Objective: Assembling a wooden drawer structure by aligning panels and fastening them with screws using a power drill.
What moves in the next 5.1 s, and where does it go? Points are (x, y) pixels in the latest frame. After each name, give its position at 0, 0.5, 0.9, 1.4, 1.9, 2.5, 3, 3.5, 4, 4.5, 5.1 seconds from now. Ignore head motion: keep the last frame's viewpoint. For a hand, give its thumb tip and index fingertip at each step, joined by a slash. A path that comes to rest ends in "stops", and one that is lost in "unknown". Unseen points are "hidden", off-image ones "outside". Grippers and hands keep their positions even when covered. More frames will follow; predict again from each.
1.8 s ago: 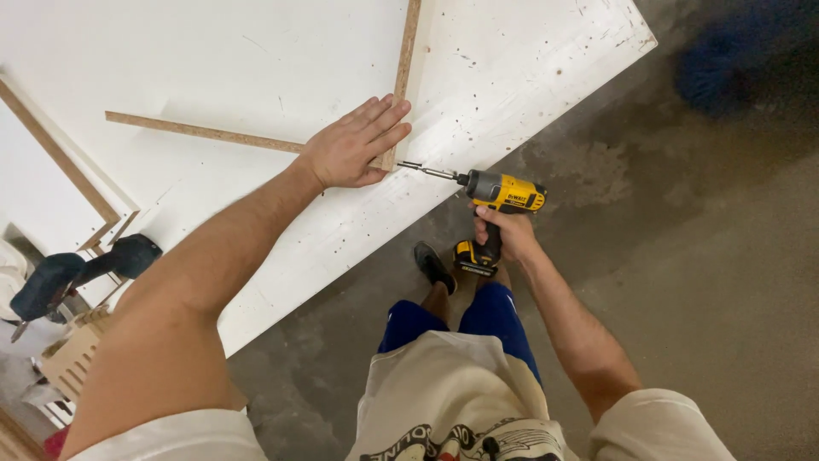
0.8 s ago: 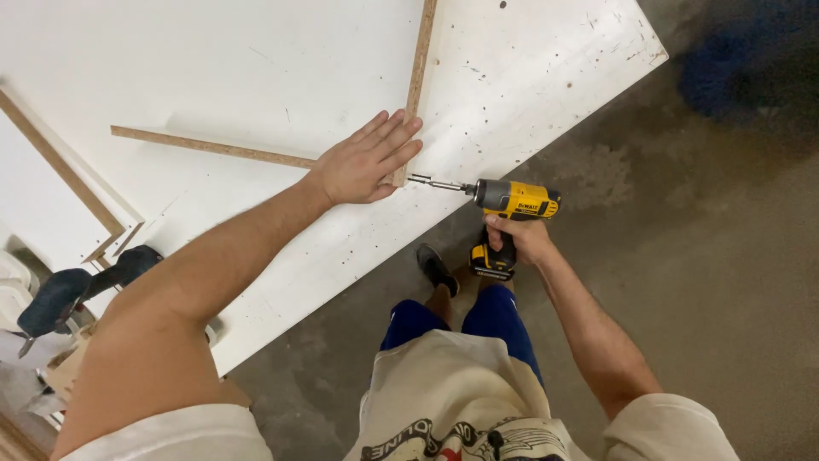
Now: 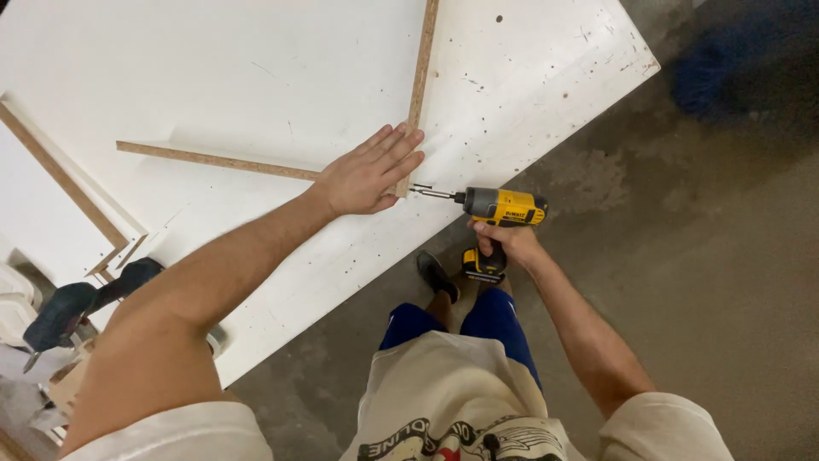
yellow and black cordless drill: (503, 209) (498, 210) (496, 210) (497, 209) (476, 273) (522, 118) (536, 120) (520, 123) stops
left hand: (396, 193)/(426, 155) (397, 191)/(427, 154) (399, 194)/(426, 156) (398, 194)/(425, 156) (412, 196)/(415, 134) (409, 187)/(396, 185) (384, 310)/(366, 296) (273, 325)/(270, 317) (216, 283)/(216, 292) (216, 272)/(221, 274) (386, 198)/(380, 171)
right hand: (471, 223)/(484, 240) (468, 222)/(483, 243) (466, 223)/(482, 240) (464, 219)/(477, 239) (447, 265)/(453, 281) (496, 120)/(510, 96) (515, 144)/(552, 104) (393, 214)/(405, 202) (399, 198)/(395, 204) (420, 286)/(426, 280) (435, 228)/(440, 215)

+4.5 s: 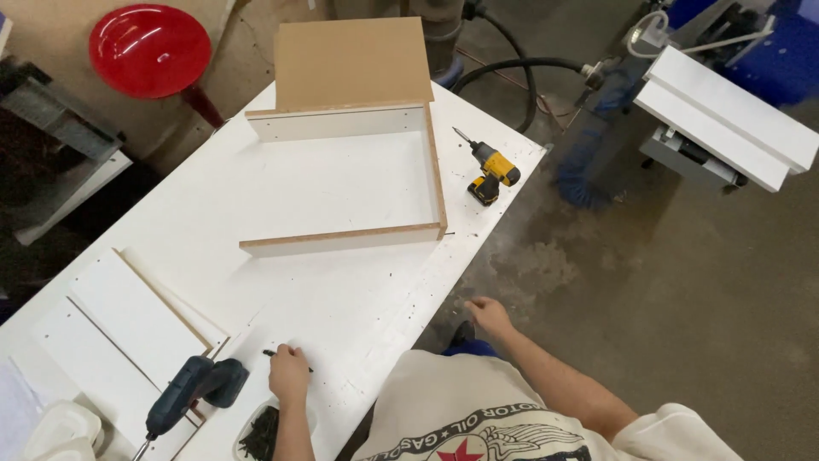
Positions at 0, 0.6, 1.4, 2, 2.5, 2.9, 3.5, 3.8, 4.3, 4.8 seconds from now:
yellow and black cordless drill: (494, 168) (494, 168) (494, 168) (495, 167) (532, 257) (520, 275) (521, 275) (518, 281) (512, 288) (519, 286)
three-sided white drawer frame: (434, 168) (430, 170) (424, 171) (428, 174) (436, 196) stops
black screw: (449, 233) (449, 233) (438, 247) (450, 273) stops
left hand: (294, 349)/(294, 356) (425, 242)/(417, 227) (427, 253)/(416, 244) (435, 247)/(419, 243) (433, 278)/(424, 267) stops
right hand: (466, 302)/(467, 305) (461, 261)/(460, 254) (431, 255)/(438, 248) (474, 185)/(484, 177) (508, 278)/(520, 290) (497, 292)/(507, 301) (498, 291)/(506, 300) (496, 296)/(499, 304) (492, 302)/(489, 308) (496, 301)/(500, 309)

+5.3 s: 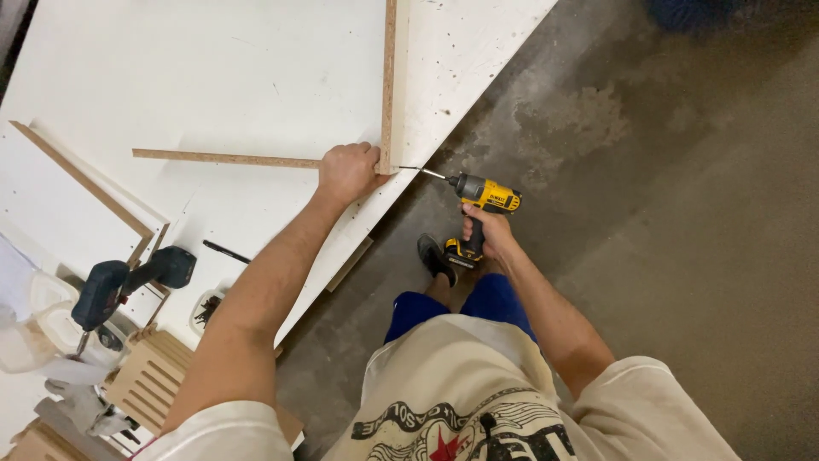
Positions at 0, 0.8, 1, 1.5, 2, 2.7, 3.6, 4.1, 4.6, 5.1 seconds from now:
yellow and black cordless drill: (486, 197) (490, 179) (487, 178) (486, 178) (481, 175) (477, 177) (477, 200) (475, 177) (475, 176) (500, 262)
right hand: (461, 203)/(468, 217) (466, 193)/(477, 201) (461, 193)/(474, 202) (459, 192)/(474, 204) (457, 191)/(471, 200) (451, 192)/(466, 203) (442, 205)/(453, 233) (447, 191)/(466, 213) (448, 189)/(464, 215) (475, 264)/(480, 274)

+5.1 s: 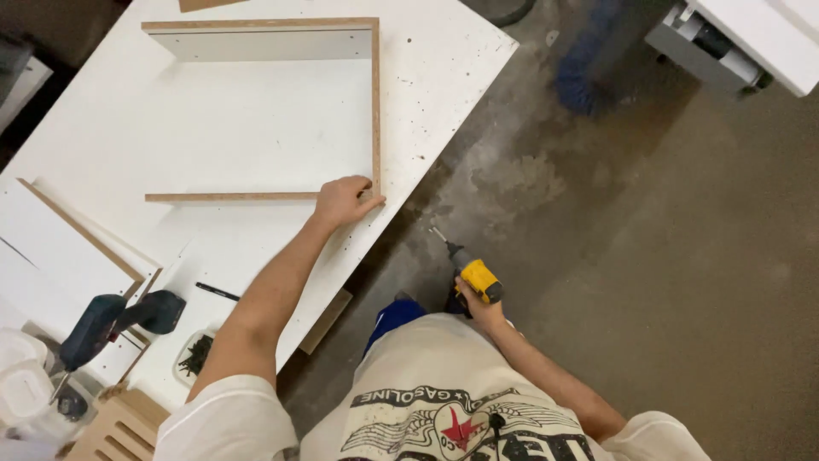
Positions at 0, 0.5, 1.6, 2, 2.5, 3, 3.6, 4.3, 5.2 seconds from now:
yellow and black cordless drill: (476, 275) (484, 92) (471, 32) stops
three-sided white drawer frame: (375, 109) (392, 118) (392, 118) (392, 118) (386, 120) (388, 115) (368, 26) (213, 41) (198, 107)
left hand: (386, 201)/(369, 191) (528, 456)/(537, 439) (446, 253)/(436, 232) (439, 314)/(436, 309) (440, 299)/(435, 292) (399, 259)/(406, 272) (199, 284)/(229, 285) (386, 220)/(403, 224) (410, 173)/(421, 177)
right hand: (456, 279)/(460, 289) (469, 105)/(471, 96) (418, 217)/(411, 187) (385, 244)/(393, 200) (380, 223)/(393, 191) (362, 128)/(387, 112) (356, 28)/(354, 11) (210, 43)/(198, 45) (189, 99)/(152, 86)

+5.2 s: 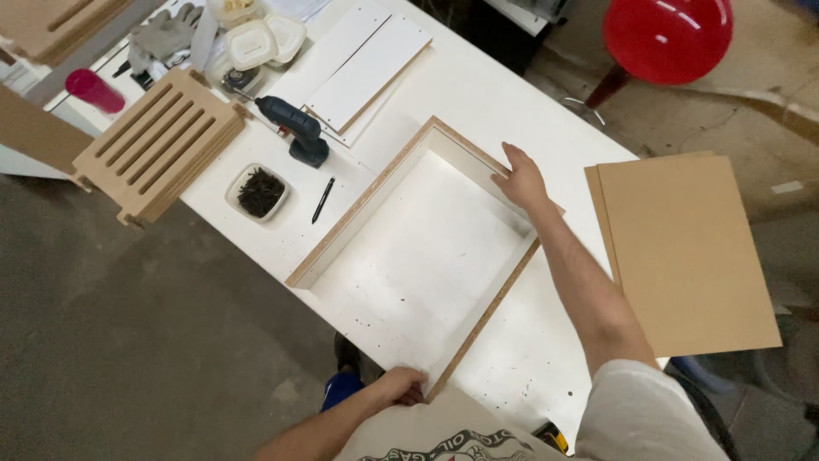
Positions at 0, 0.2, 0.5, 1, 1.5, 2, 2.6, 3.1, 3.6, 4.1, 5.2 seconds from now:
three-sided white drawer frame: (493, 170) (496, 154) (505, 145) (479, 124) (476, 120) (476, 116) (476, 116) (473, 111) (472, 108) (471, 112) (467, 117)
short white panel with drilled holes: (371, 73) (371, 73) (371, 73) (371, 73) (371, 73) (371, 73) (371, 73) (371, 73) (375, 54) (425, 40) (443, 351)
left hand: (429, 375)/(424, 387) (455, 380)/(458, 379) (490, 371)/(486, 364) (386, 292)/(377, 262) (383, 306)/(371, 286) (324, 334)/(342, 409) (133, 155)/(133, 162) (351, 64)/(342, 47) (367, 80)/(349, 26) (409, 71)/(408, 6) (411, 392)/(437, 342)
right hand: (494, 175)/(504, 144) (524, 250)/(571, 237) (505, 334)/(528, 324) (525, 300)/(543, 284) (478, 274)/(493, 262) (415, 297)/(417, 306) (397, 228)/(401, 238) (372, 221)/(390, 220) (374, 226)/(384, 225) (378, 221)/(393, 226) (508, 379)/(522, 373)

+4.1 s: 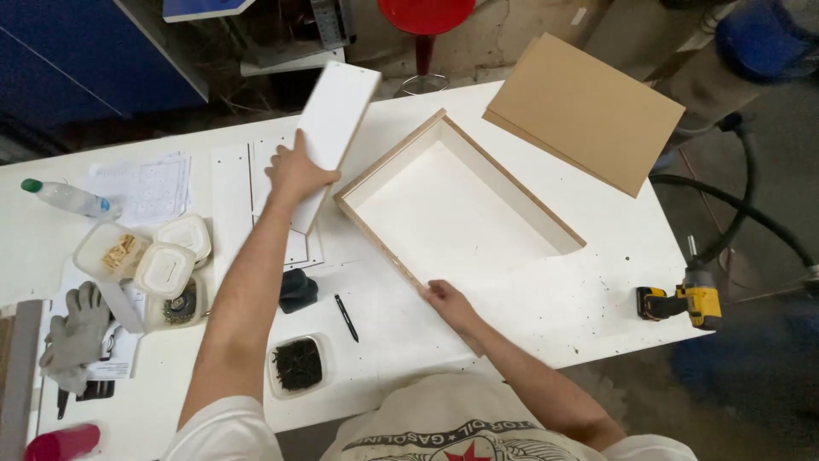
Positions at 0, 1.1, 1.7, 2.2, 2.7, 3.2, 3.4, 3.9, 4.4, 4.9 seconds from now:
short white panel with drilled holes: (321, 143) (546, 326) stops
bunch of black screws: hidden hidden hidden hidden hidden (280, 361) (324, 362) (408, 346) (516, 360) (515, 348)
black screw: hidden hidden hidden hidden hidden hidden hidden (414, 373) (591, 307) (570, 259)
left hand: (346, 175)/(297, 134) (568, 374)/(542, 323) (483, 368)/(474, 366) (305, 372)/(305, 365) (298, 376)/(298, 371) (285, 359)/(279, 352) (319, 358)/(314, 350) (405, 339)/(402, 333) (523, 359)/(514, 352) (521, 343)/(516, 342)
right hand: (422, 291)/(429, 283) (602, 295)/(603, 281) (552, 344)/(545, 331) (456, 377)/(450, 371) (412, 410)/(406, 404) (405, 405)/(400, 398) (367, 399)/(362, 379) (422, 376)/(419, 372) (599, 310)/(597, 301) (574, 260)/(572, 258)

